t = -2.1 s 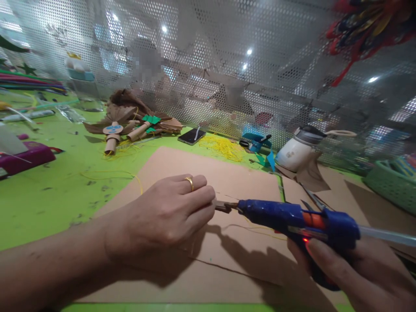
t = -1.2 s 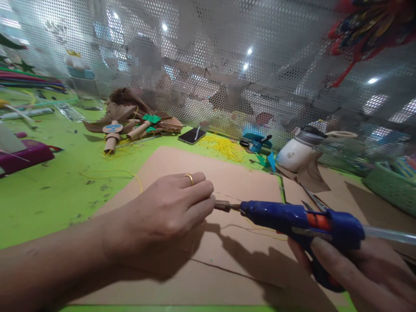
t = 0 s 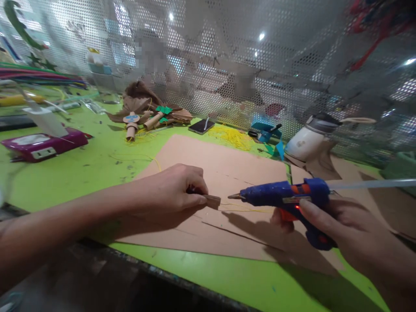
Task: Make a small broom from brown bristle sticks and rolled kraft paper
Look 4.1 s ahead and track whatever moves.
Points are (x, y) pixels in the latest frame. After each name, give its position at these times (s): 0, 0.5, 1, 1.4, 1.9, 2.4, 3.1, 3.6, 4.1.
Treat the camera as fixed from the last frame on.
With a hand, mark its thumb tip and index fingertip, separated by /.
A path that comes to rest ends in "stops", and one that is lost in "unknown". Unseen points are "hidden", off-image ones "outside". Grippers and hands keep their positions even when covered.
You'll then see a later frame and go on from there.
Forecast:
blue hot glue gun: (292, 199) (291, 197) (290, 199) (282, 205) (264, 214) (265, 212) (262, 216) (268, 217) (264, 216)
right hand: (293, 208)/(283, 223) (292, 202)/(287, 223) (291, 206)/(288, 227) (281, 219)/(275, 229) (269, 230)/(255, 222) (272, 226)/(262, 229) (269, 229)/(252, 219) (277, 232)/(263, 235) (273, 229)/(261, 232)

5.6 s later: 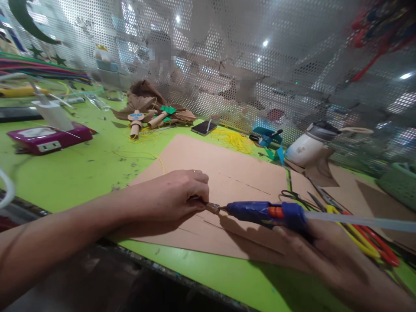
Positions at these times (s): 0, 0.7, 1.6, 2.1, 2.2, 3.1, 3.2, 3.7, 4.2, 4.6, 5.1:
blue hot glue gun: (269, 214) (263, 215) (265, 210) (262, 217) (265, 218) (280, 213) (274, 216) (261, 216) (272, 206) (299, 177) (281, 162)
right hand: (277, 228)/(268, 231) (273, 229)/(258, 222) (272, 224)/(259, 222) (268, 231)/(251, 222) (272, 235)/(254, 224) (279, 232)/(277, 240) (279, 233)/(271, 235) (269, 230)/(255, 227) (276, 218)/(271, 226) (297, 185)/(290, 193) (284, 170)/(278, 159)

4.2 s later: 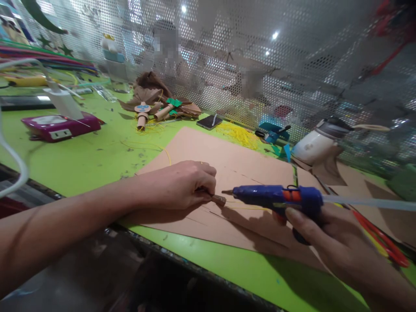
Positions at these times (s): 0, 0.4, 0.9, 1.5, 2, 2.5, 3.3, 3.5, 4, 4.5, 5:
blue hot glue gun: (281, 198) (305, 173) (284, 161) (278, 164) (288, 166) (293, 165) stops
small kraft paper sheet: (248, 213) (248, 213) (248, 213) (248, 213) (248, 213) (237, 204) (229, 208) (228, 208) (227, 204) (227, 199) (232, 199)
right hand: (284, 210)/(277, 219) (306, 179)/(298, 188) (291, 166)/(286, 154) (289, 168)/(281, 160) (289, 167)/(279, 163) (247, 227)/(252, 235) (244, 222)/(240, 231) (243, 223)/(240, 233) (242, 209)/(243, 219) (242, 198)/(247, 213) (242, 198)/(239, 207)

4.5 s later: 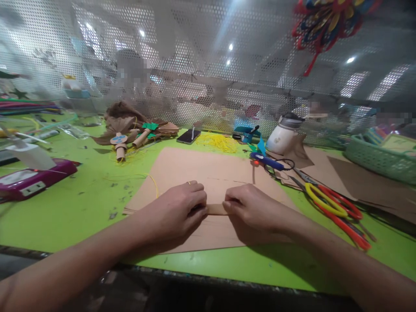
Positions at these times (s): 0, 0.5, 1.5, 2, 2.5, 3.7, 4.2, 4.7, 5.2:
small kraft paper sheet: (216, 208) (221, 207) (220, 208) (221, 209) (223, 208) (228, 206) (228, 205) (217, 205) (216, 205)
left hand: (207, 208)/(200, 218) (211, 211)/(211, 213) (210, 209)/(208, 218) (211, 207)/(213, 216) (208, 207)/(207, 216) (213, 203)/(208, 214) (214, 200)/(210, 212) stops
right hand: (229, 204)/(236, 216) (229, 204)/(229, 213) (232, 208)/(235, 213) (235, 209)/(241, 213) (238, 206)/(245, 214) (249, 206)/(247, 213) (250, 205)/(251, 214) (227, 209)/(235, 216) (224, 202)/(222, 209)

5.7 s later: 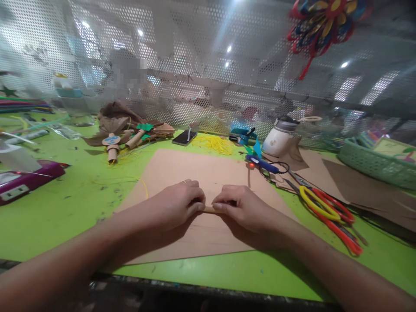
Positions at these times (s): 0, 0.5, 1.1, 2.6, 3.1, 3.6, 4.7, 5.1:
small kraft paper sheet: (209, 208) (209, 209) (216, 209) (222, 205) (224, 207) (223, 207) (224, 204) (223, 202)
left hand: (204, 203)/(202, 214) (205, 206)/(203, 215) (209, 206)/(206, 211) (209, 203)/(207, 209) (210, 202)/(203, 210) (209, 202)/(206, 209) (206, 199)/(207, 203) (207, 197)/(206, 205)
right hand: (217, 206)/(212, 213) (218, 206)/(212, 210) (229, 211)/(222, 212) (241, 210)/(238, 213) (240, 207)/(244, 219) (244, 208)/(243, 213) (244, 204)/(251, 220) (246, 206)/(249, 215)

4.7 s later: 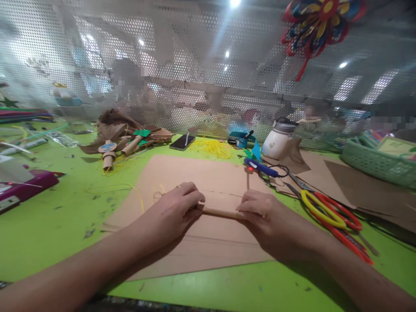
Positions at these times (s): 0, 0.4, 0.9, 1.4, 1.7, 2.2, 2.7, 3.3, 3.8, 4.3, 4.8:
yellow string: (141, 199) (141, 198) (143, 198) (143, 196) (145, 195) (149, 190) (146, 191) (143, 192) stops
right hand: (241, 213)/(249, 230) (243, 214)/(246, 224) (246, 213)/(247, 224) (245, 213)/(247, 224) (244, 214)/(244, 221) (247, 217)/(243, 220) (243, 216)/(241, 222) (237, 217)/(227, 209) (236, 207)/(231, 212) (236, 206)/(233, 214) (236, 206)/(230, 210)

